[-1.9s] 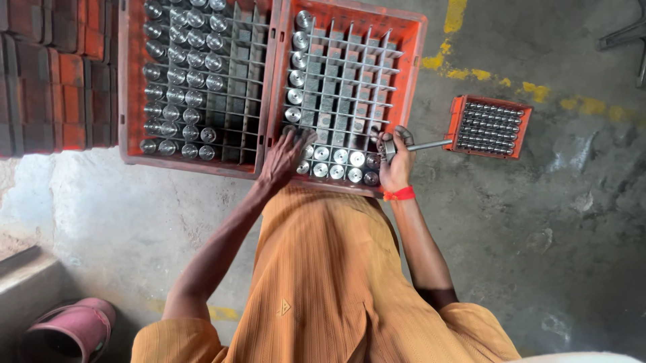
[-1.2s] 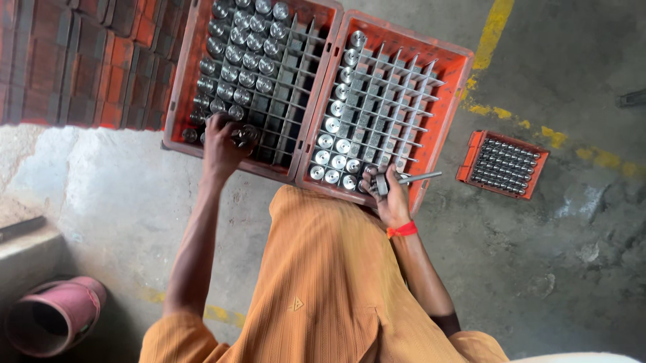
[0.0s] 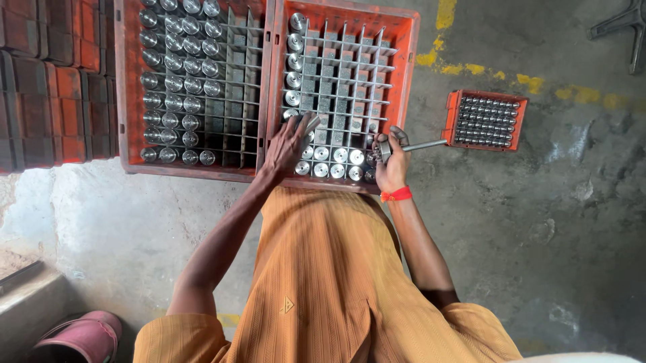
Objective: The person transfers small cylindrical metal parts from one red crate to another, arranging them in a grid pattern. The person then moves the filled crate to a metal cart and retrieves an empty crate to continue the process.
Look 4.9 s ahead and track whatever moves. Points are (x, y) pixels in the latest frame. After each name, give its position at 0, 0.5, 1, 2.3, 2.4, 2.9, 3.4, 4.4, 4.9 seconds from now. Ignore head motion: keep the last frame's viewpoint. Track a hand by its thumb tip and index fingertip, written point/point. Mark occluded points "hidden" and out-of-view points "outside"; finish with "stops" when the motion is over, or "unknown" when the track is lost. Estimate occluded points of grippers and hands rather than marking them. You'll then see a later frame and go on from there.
metal gauge tool with rod handle: (394, 149) (389, 160) (373, 175) (365, 154) (362, 159) (395, 150) (377, 161) (358, 163) (370, 160)
cylindrical steel part: (207, 157) (193, 156) (178, 155) (337, 169) (338, 173) (320, 139) stops
cylindrical steel part: (212, 88) (212, 88) (212, 88) (212, 88) (212, 88) (212, 88) (211, 90) (336, 175) (348, 172)
left hand: (313, 136)/(317, 113) (237, 145)/(229, 134) (201, 157)/(189, 147) (340, 181)/(334, 170) (344, 190)/(333, 177) (305, 152)/(319, 137) (222, 99)/(200, 76) (340, 190)/(334, 176) (352, 188)/(345, 170)
right hand: (391, 134)/(392, 128) (400, 144)/(387, 146) (374, 159)/(364, 163) (351, 138)/(351, 134) (346, 145)/(345, 140) (392, 137)/(393, 131) (377, 143)/(366, 150) (344, 147)/(344, 142) (362, 148)/(362, 142)

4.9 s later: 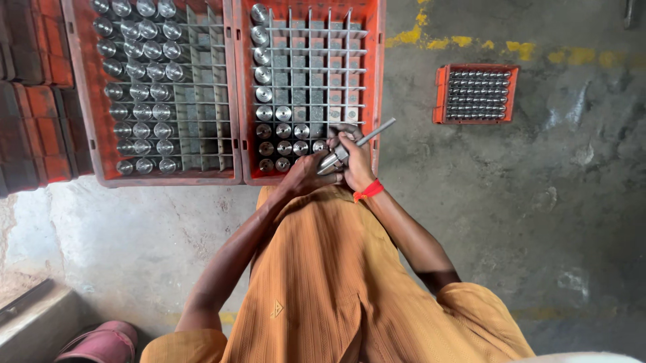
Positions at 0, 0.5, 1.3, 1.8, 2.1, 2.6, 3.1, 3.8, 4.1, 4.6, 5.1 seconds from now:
metal gauge tool with rod handle: (353, 146) (381, 140) (356, 164) (337, 143) (346, 149) (380, 145) (363, 153) (344, 140) (342, 154) (383, 143) (376, 161)
cylindrical steel part: (329, 161) (301, 111) stops
cylindrical steel part: (174, 72) (174, 72) (159, 83) (315, 159) (325, 167) (318, 132) stops
cylindrical steel part: (172, 50) (172, 50) (172, 50) (172, 50) (172, 50) (172, 50) (171, 49) (305, 155) (321, 169) (319, 114) (322, 111)
left hand: (337, 177)/(329, 159) (275, 123)/(286, 107) (195, 83)/(173, 69) (321, 171)/(316, 159) (334, 180)/(332, 165) (291, 135)/(308, 122) (186, 55)/(160, 34) (315, 165)/(311, 150) (331, 186)/(327, 176) (306, 126)/(326, 111) (196, 47)/(166, 17)
right hand: (344, 135)/(343, 129) (378, 124)/(378, 120) (354, 146)/(346, 149) (327, 127)/(329, 123) (333, 139)/(331, 133) (375, 130)/(376, 125) (360, 139)/(350, 144) (335, 124)/(334, 121) (326, 142)/(324, 138) (380, 128)/(380, 124) (379, 141)/(367, 147)

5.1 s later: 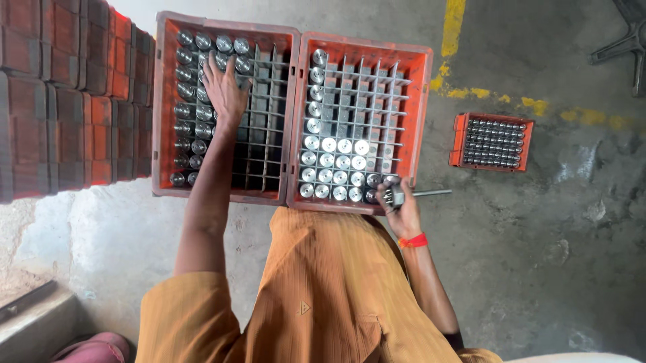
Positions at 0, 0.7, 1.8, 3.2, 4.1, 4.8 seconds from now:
metal gauge tool with rod handle: (404, 196) (372, 181) (407, 182) (371, 167) (400, 175) (389, 188)
cylindrical steel part: (241, 65) (301, 141) (327, 127) stops
cylindrical steel part: (241, 45) (241, 45) (241, 45) (344, 184) (347, 128) (345, 127)
cylindrical steel part: (217, 148) (217, 148) (217, 148) (217, 148) (217, 148) (202, 148)
left hand: (253, 80)/(234, 53) (314, 148)/(309, 141) (318, 135)/(330, 120) (348, 189)/(344, 179) (325, 143)/(336, 128) (226, 145)/(206, 133)
right hand: (408, 178)/(396, 182) (368, 167)/(366, 165) (404, 168)/(404, 163) (362, 153)/(363, 149) (395, 161)/(396, 157) (382, 175)/(381, 171)

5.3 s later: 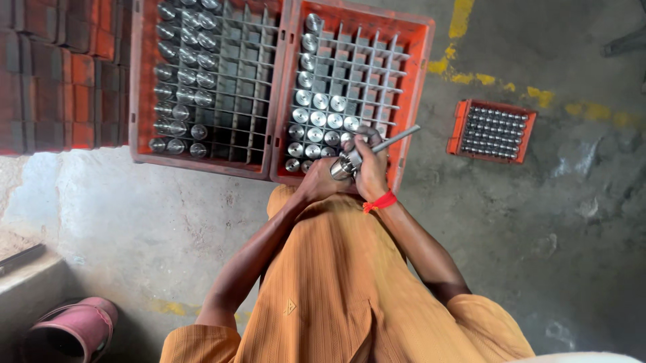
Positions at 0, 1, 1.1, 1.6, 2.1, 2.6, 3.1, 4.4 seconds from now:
metal gauge tool with rod handle: (366, 153) (405, 162) (406, 164) (385, 167) (369, 155) (411, 154) (415, 159) (365, 148)
cylindrical steel part: (341, 168) (355, 105) stops
cylindrical steel part: (199, 132) (199, 132) (199, 132) (171, 129) (344, 169) (360, 158) (365, 141) (365, 141)
cylindrical steel part: (198, 150) (198, 150) (198, 150) (198, 150) (198, 150) (198, 150) (198, 150) (342, 163)
left hand: (346, 182)/(342, 171) (299, 125)/(308, 110) (258, 126)/(261, 112) (196, 132)/(183, 118) (349, 179)/(344, 164) (361, 168)/(358, 146) (256, 142)/(259, 127) (347, 173)/(342, 157)
right hand: (358, 137)/(359, 133) (402, 146)/(405, 141) (402, 150)/(404, 144) (380, 153)/(380, 148) (360, 139)/(360, 133) (407, 139)/(408, 133) (430, 144)/(417, 145) (357, 131)/(358, 126)

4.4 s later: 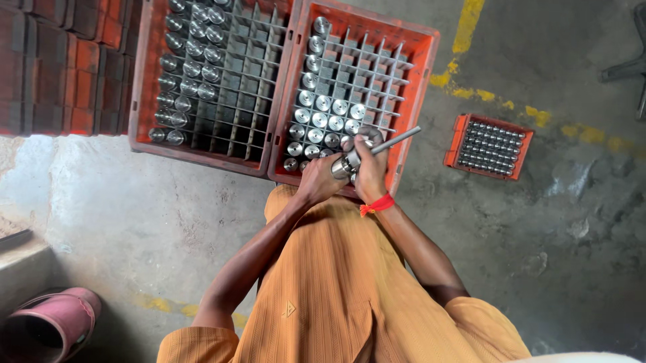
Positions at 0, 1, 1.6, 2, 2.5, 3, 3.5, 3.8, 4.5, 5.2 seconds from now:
metal gauge tool with rod handle: (365, 154) (404, 168) (368, 168) (382, 181) (389, 162) (386, 161) (399, 150) (390, 155) (380, 175) (362, 157)
cylindrical steel part: (341, 168) (328, 84) stops
cylindrical steel part: (208, 92) (208, 92) (208, 90) (208, 89) (341, 166) (368, 177) (332, 72) stops
cylindrical steel part: (211, 74) (211, 74) (211, 74) (211, 74) (211, 74) (211, 74) (211, 74) (211, 74) (200, 74) (342, 168)
left hand: (345, 178)/(342, 163) (249, 104)/(253, 93) (220, 87)/(201, 64) (221, 95)/(194, 81) (351, 168)/(342, 164) (372, 190)/(365, 179) (331, 85)/(334, 58) (314, 77)/(324, 65) (227, 81)/(207, 66) (346, 183)/(341, 172)
right hand: (358, 137)/(360, 133) (419, 152)/(406, 153) (369, 151)/(357, 159) (383, 164)/(373, 171) (381, 150)/(378, 145) (371, 151)/(369, 145) (396, 134)/(396, 128) (392, 140)/(388, 139) (380, 157)/(372, 157) (352, 140)/(352, 136)

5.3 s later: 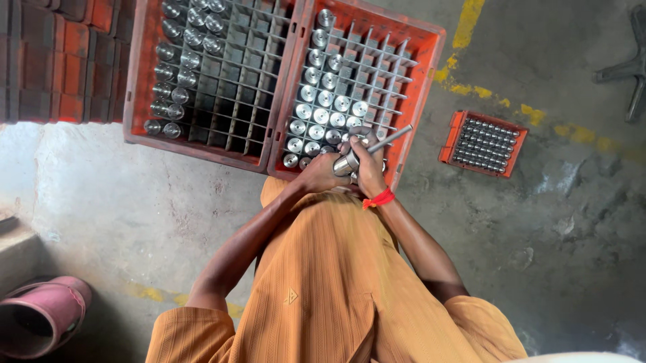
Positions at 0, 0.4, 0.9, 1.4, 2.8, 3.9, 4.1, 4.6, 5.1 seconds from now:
metal gauge tool with rod handle: (363, 154) (411, 147) (400, 166) (376, 170) (395, 158) (362, 151) (358, 150) (405, 150) (403, 171)
cylindrical steel part: (343, 166) (337, 59) (340, 45) stops
cylindrical steel part: (213, 45) (213, 45) (213, 45) (202, 49) (342, 29) (345, 25) stops
cylindrical steel part: (215, 24) (215, 24) (215, 24) (215, 24) (215, 24) (302, 134) (333, 163) (337, 123) (350, 90)
left hand: (348, 184)/(343, 170) (339, 72)/(334, 46) (260, 55)/(266, 36) (236, 61)/(212, 46) (328, 42)/(339, 16) (315, 141)/(308, 122) (339, 175)/(335, 163) (345, 133)/(336, 112) (276, 48)/(283, 36)
right hand: (354, 139)/(354, 134) (411, 133)/(412, 128) (417, 151)/(404, 151) (377, 152)/(369, 154) (393, 142)/(395, 138) (356, 135)/(356, 131) (351, 132)/(354, 128) (405, 136)/(407, 130) (426, 161)/(411, 157)

